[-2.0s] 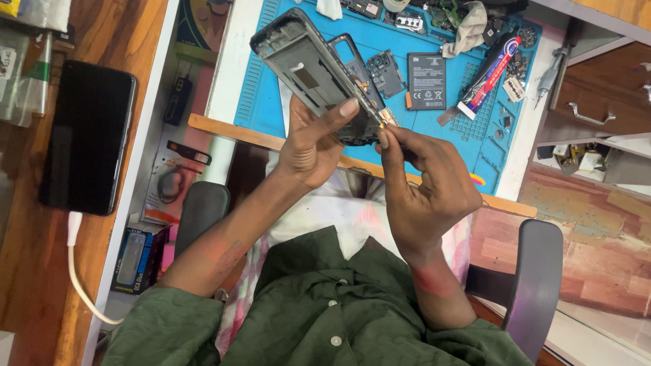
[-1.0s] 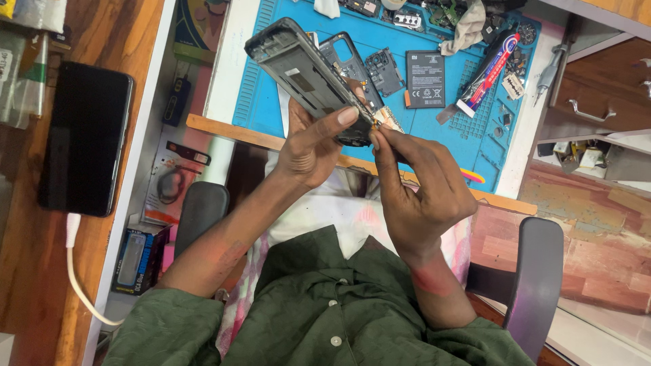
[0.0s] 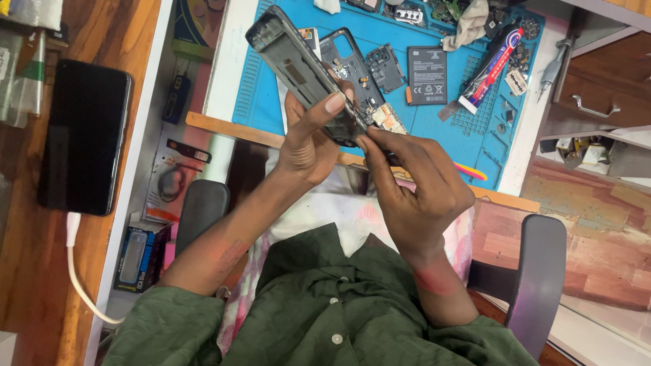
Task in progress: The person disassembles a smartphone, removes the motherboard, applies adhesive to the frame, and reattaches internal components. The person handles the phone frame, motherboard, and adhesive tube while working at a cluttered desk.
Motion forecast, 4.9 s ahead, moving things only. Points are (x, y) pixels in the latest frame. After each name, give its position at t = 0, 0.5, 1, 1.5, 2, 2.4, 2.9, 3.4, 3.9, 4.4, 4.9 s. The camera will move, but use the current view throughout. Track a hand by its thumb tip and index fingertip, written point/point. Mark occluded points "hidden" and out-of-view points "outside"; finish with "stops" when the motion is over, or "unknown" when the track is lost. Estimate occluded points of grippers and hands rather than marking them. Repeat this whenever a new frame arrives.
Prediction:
gray smartphone frame: (305, 77) (307, 76) (317, 82) (328, 85) (344, 84) (350, 85) (349, 82) (350, 85) (351, 83) stops
left hand: (337, 103)/(333, 76) (346, 100)/(343, 78) (339, 98)/(346, 80) (356, 104)/(346, 79) (352, 90)/(359, 74) (357, 88)/(358, 61) (359, 86)/(357, 58) (361, 93)/(357, 62) (360, 87)/(361, 61) (365, 92)/(361, 60) (366, 93)/(363, 63)
right hand: (366, 140)/(378, 131) (367, 136)/(379, 119) (376, 134)/(383, 114) (383, 133)/(383, 116) (392, 125)/(388, 112) (383, 135)/(382, 114) (380, 139)/(384, 112) (380, 141)/(381, 124) (378, 142)/(381, 118) (375, 140)/(381, 121) (373, 143)/(380, 123)

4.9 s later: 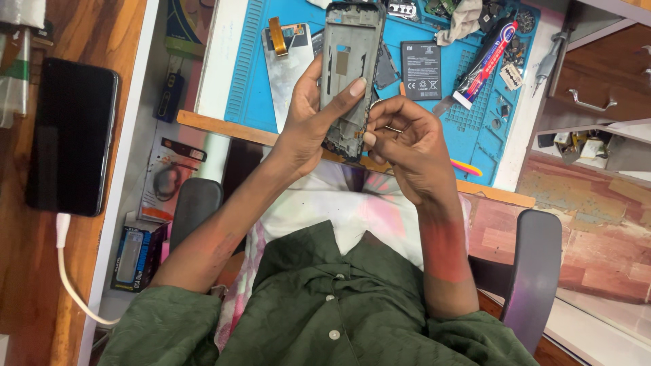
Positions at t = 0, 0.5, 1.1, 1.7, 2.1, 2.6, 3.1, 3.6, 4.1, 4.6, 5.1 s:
gray smartphone frame: (349, 79) (351, 78) (353, 81) (352, 82) (353, 82) (358, 83) (361, 85) (361, 85) (350, 84) (336, 66) (333, 65)
left hand: (359, 88)/(356, 58) (359, 89)/(357, 53) (362, 93)/(358, 55) (360, 92)/(355, 55) (362, 91)/(361, 63) (368, 96)/(362, 57) (373, 101)/(365, 60) (373, 100)/(367, 60) (364, 91)/(354, 62) (343, 71)/(336, 47) (342, 79)/(320, 36)
right hand: (367, 140)/(374, 118) (374, 129)/(374, 118) (372, 130)/(376, 119) (372, 128)/(377, 117) (382, 121)/(378, 114) (378, 127)/(381, 116) (380, 125)/(386, 123) (383, 119)/(385, 120) (380, 107)/(381, 115) (378, 121)/(373, 91) (369, 115)/(370, 86)

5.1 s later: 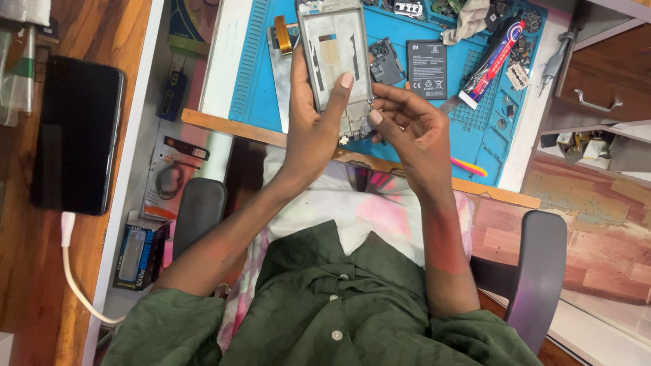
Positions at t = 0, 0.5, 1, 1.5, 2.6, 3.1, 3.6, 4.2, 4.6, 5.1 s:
gray smartphone frame: (337, 65) (341, 67) (349, 64) (357, 69) stops
left hand: (347, 79)/(324, 36) (352, 88)/(321, 35) (377, 112)/(320, 33) (380, 119)/(329, 30) (381, 124)/(336, 26) (383, 126)/(341, 32) (380, 124)/(333, 25) (376, 122)/(329, 26) (378, 124)/(335, 23) (375, 124)/(335, 23)
right hand: (372, 115)/(374, 86) (373, 113)/(374, 92) (385, 116)/(384, 93) (406, 115)/(390, 107) (405, 121)/(394, 112) (402, 124)/(393, 121) (398, 120)/(389, 115) stops

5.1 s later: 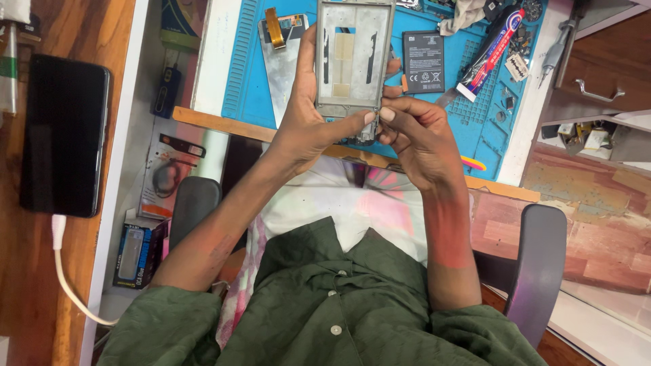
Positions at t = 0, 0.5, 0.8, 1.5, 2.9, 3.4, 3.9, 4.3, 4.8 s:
gray smartphone frame: (352, 62) (350, 63) (353, 60) (353, 62) (348, 59) (348, 63) (409, 113) (394, 128) (398, 131)
left hand: (368, 118)/(325, 15) (370, 117)/(319, 20) (367, 113)/(325, 16) (368, 111)/(325, 16) (373, 107)/(324, 19) (353, 106)/(283, 33) (376, 112)/(384, 74) (382, 113)/(393, 82) (387, 119)/(403, 89)
right hand: (389, 111)/(381, 105) (388, 112)/(379, 109) (389, 110)/(380, 104) (389, 112)/(380, 103) (393, 108)/(382, 96) (403, 101)/(410, 70) (451, 90)/(468, 59) (424, 100)/(434, 62) (416, 103)/(436, 68)

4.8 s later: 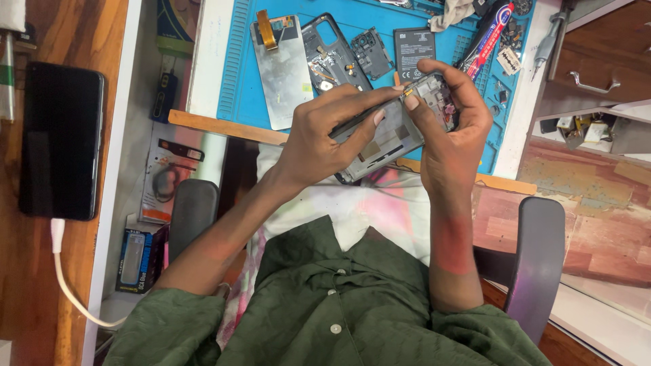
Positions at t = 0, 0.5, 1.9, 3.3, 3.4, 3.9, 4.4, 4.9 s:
gray smartphone frame: (391, 129) (390, 130) (395, 137) (395, 137) (394, 137) (392, 138) (390, 135) (390, 144)
left hand: (379, 117)/(394, 87) (378, 119)/(391, 88) (382, 123)/(396, 89) (384, 120)/(399, 90) (383, 121)/(397, 93) (379, 118)/(394, 92) (380, 117)/(392, 84) (395, 120)/(383, 63)
right hand: (408, 100)/(427, 65) (407, 101)/(425, 66) (413, 107)/(423, 76) (411, 101)/(419, 77) (413, 103)/(421, 79) (408, 102)/(414, 78) (406, 101)/(412, 69) (406, 102)/(407, 80)

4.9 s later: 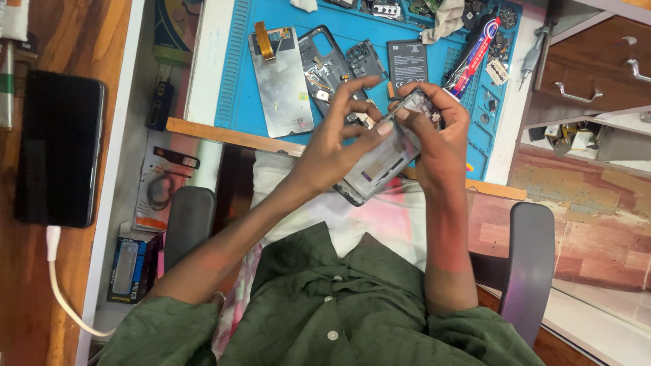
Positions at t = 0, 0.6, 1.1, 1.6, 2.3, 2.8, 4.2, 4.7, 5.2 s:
gray smartphone frame: (384, 150) (362, 117) (368, 118) (367, 116) (378, 116) (368, 120) (291, 62) (285, 55) (285, 54)
left hand: (389, 127)/(377, 73) (374, 158)/(366, 75) (376, 166)/(369, 56) (373, 169)/(368, 58) (369, 166)/(376, 65) (373, 166)/(375, 56) (295, 98)/(287, 14) (290, 84)/(271, 3) (290, 83)/(273, 2)
right hand: (400, 110)/(401, 88) (395, 114)/(399, 91) (370, 125)/(379, 103) (378, 118)/(378, 106) (388, 121)/(389, 117) (386, 125)/(383, 114) (250, 358)/(281, 305) (228, 354)/(265, 335) (247, 337)/(288, 304)

